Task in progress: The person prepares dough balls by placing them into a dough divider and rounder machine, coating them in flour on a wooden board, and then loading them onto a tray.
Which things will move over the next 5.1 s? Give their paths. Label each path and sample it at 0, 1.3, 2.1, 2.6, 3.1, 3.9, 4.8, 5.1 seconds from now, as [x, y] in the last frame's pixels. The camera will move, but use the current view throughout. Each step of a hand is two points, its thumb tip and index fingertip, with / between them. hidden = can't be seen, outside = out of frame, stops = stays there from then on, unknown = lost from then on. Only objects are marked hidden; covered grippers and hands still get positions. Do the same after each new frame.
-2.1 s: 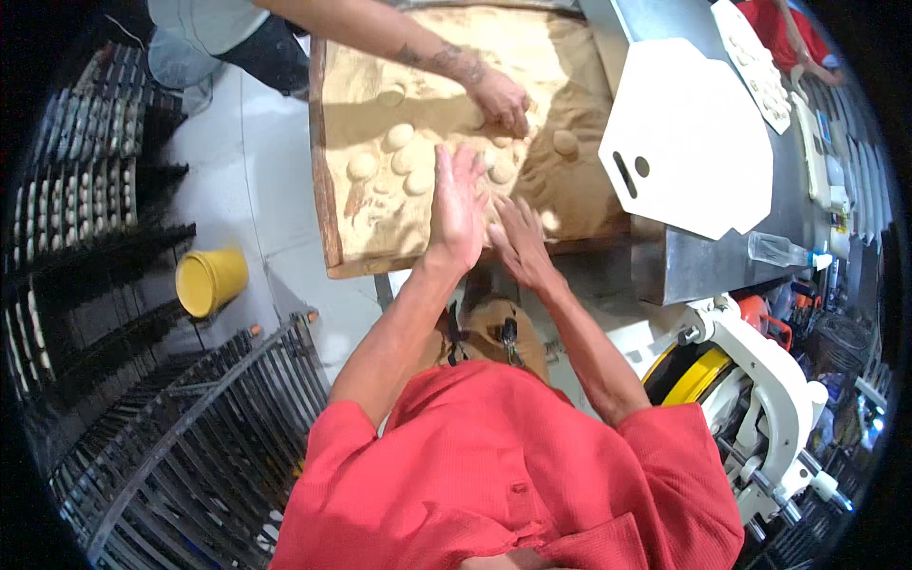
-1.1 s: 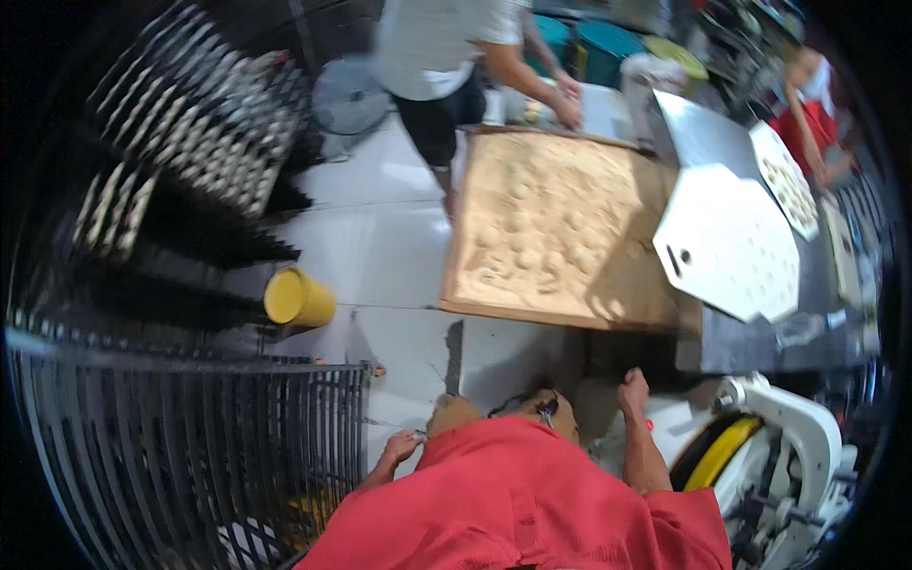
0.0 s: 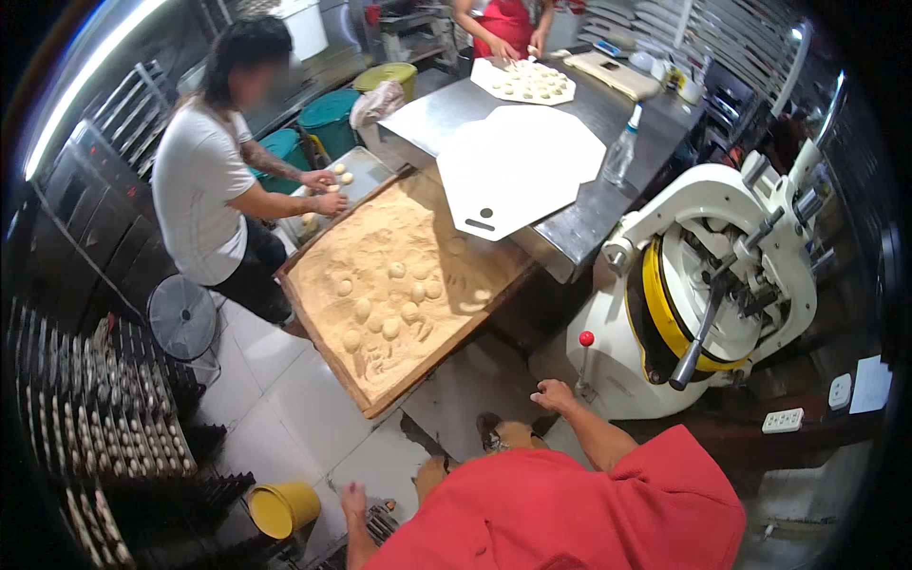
stack of white dimpled molding plates: [516, 164] [495, 156] [517, 137] [509, 144] [507, 161] [487, 154] [461, 107] [456, 96]
left hand: [367, 482]/[362, 482] [466, 214]/[471, 217] [476, 175]/[467, 173] [478, 172]/[484, 175] [467, 176]/[460, 190] [408, 153]/[414, 162] [428, 140]/[424, 140] [429, 135]/[425, 137]
right hand: [534, 396]/[542, 385] [581, 400]/[587, 393] [538, 123]/[551, 118] [547, 99]/[561, 97] [542, 127]/[555, 124] [564, 132]/[575, 136] [505, 133]/[521, 141] [494, 122]/[506, 128]

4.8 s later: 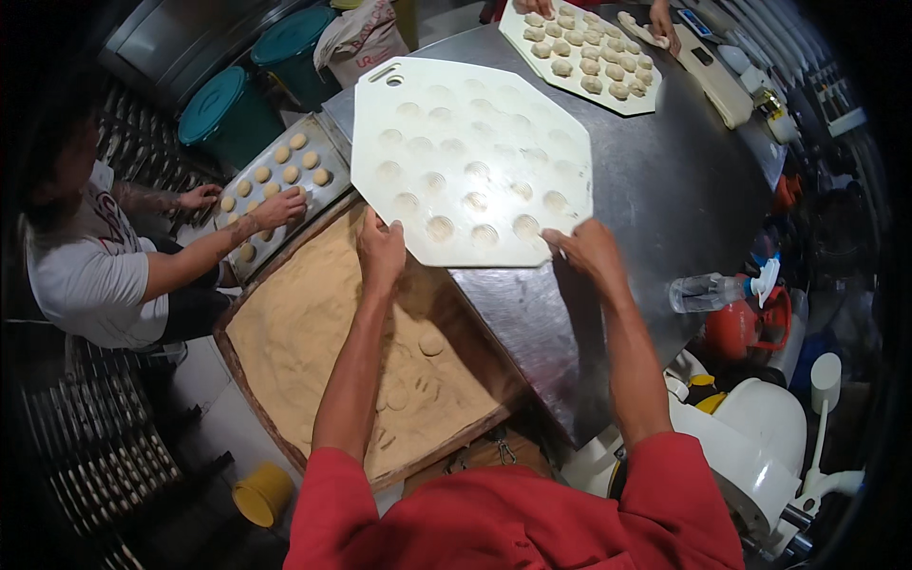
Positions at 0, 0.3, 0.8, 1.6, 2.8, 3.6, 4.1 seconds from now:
stack of white dimpled molding plates: [470, 161] [465, 120] [475, 120] stops
white molding plate with dough balls: [581, 51] [581, 51] [581, 51] [581, 51] [582, 224] [478, 270] [463, 228]
left hand: [396, 223]/[389, 212] [399, 194]/[393, 192] [413, 400]/[413, 386] [438, 353]/[436, 336] [488, 319]/[482, 303] [381, 337]/[400, 325] [390, 344]/[408, 328]
right hand: [548, 235]/[572, 247] [532, 193]/[552, 200] [678, 317]/[688, 325] [684, 274]/[689, 276] [677, 170]/[682, 185] [495, 126]/[491, 119] [615, 185]/[618, 174]

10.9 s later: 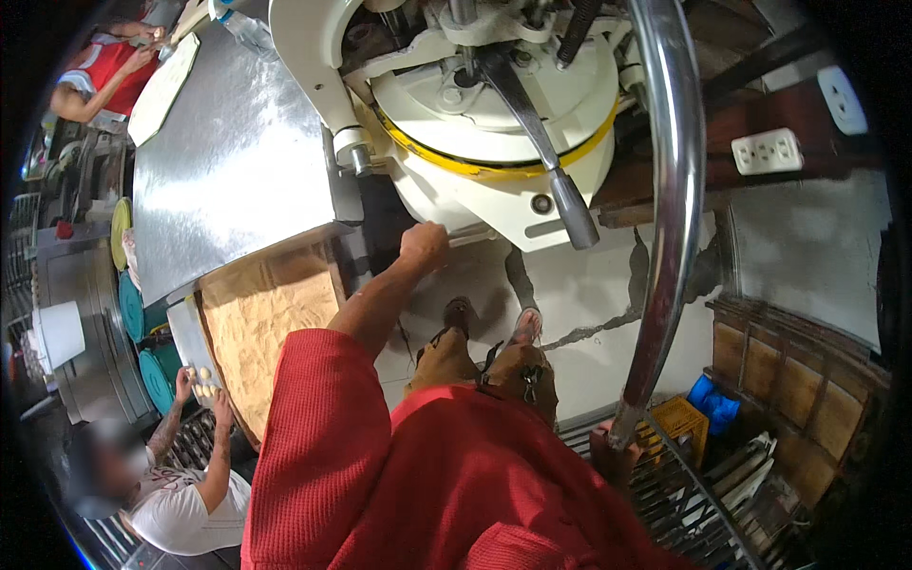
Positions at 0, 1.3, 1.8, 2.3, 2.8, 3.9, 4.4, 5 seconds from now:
long chrome press lever: [675, 199] [731, 251] [722, 227] [723, 215] [715, 220] [775, 189] [777, 198] [792, 205]
machine lever with red ball knob: [426, 241] [385, 256] [381, 262] [377, 261] [376, 260] [372, 266] stops
left hand: [435, 259]/[432, 252] [401, 257]/[400, 251] [401, 262]/[398, 250] [400, 264]/[395, 252] [400, 262]/[395, 249] [394, 265]/[390, 255] [389, 264]/[384, 266] [391, 263]/[383, 263]
right hand: [595, 435]/[602, 429] [599, 425]/[608, 414] [600, 429]/[609, 423] [592, 435]/[613, 426] [593, 433]/[616, 423] [618, 428]/[615, 425] [607, 436]/[613, 431] [588, 431]/[597, 432]

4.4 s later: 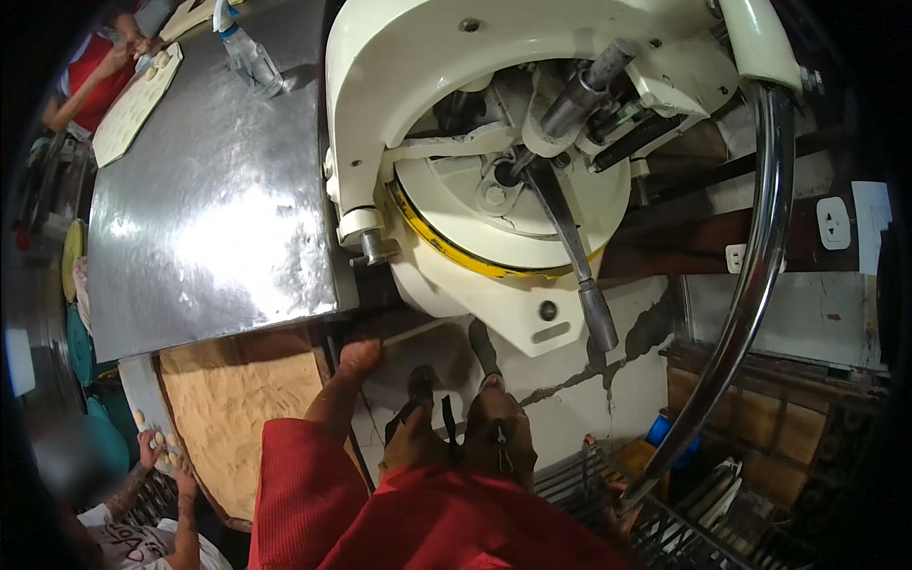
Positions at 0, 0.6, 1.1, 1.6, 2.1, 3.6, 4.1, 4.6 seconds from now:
long chrome press lever: [758, 285] [775, 299] [777, 306] [748, 374] [748, 303] hidden hidden hidden
machine lever with red ball knob: [362, 353] [363, 353] [368, 351] [371, 347] [368, 346] [439, 345] stops
left hand: [383, 349]/[376, 350] [388, 350]/[378, 348] [390, 344]/[386, 338] [396, 340]/[389, 331] [392, 336]/[385, 329] [323, 283]/[310, 271] [309, 269]/[294, 258] [336, 270]/[313, 257]

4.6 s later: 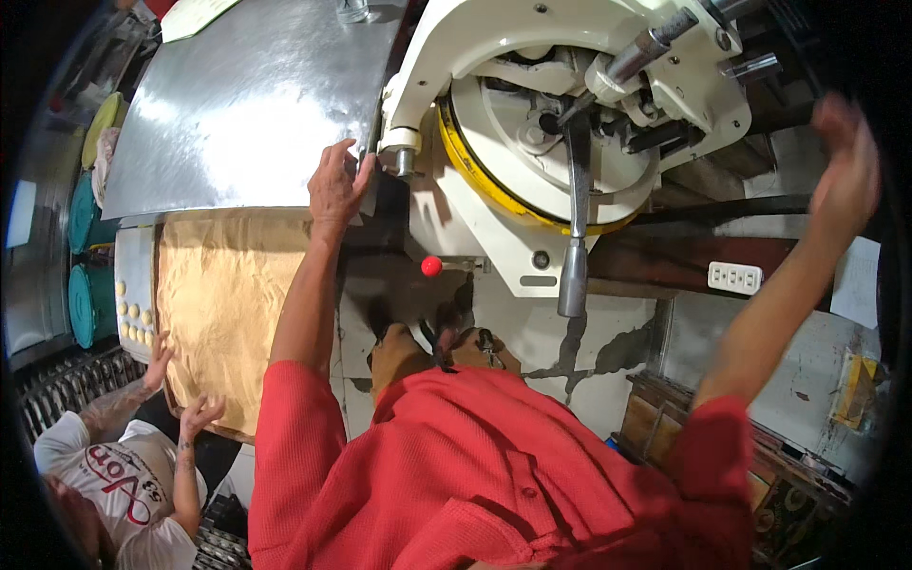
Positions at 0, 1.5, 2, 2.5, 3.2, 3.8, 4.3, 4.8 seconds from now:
white molding plate with dough balls: hidden [387, 344] [203, 262] [179, 193] [171, 210] [173, 223] stops
clear spray bottle with blue and white nozzle: [352, 9] [352, 9] [352, 9] outside [293, 104] [282, 132] [227, 166] [288, 215]
left hand: [367, 156]/[352, 140] [280, 389]/[308, 365] [190, 345]/[198, 322] [188, 304]/[197, 298] [176, 303]/[186, 299] [212, 401]/[219, 393] [223, 409]/[228, 403] [228, 411]/[233, 405]

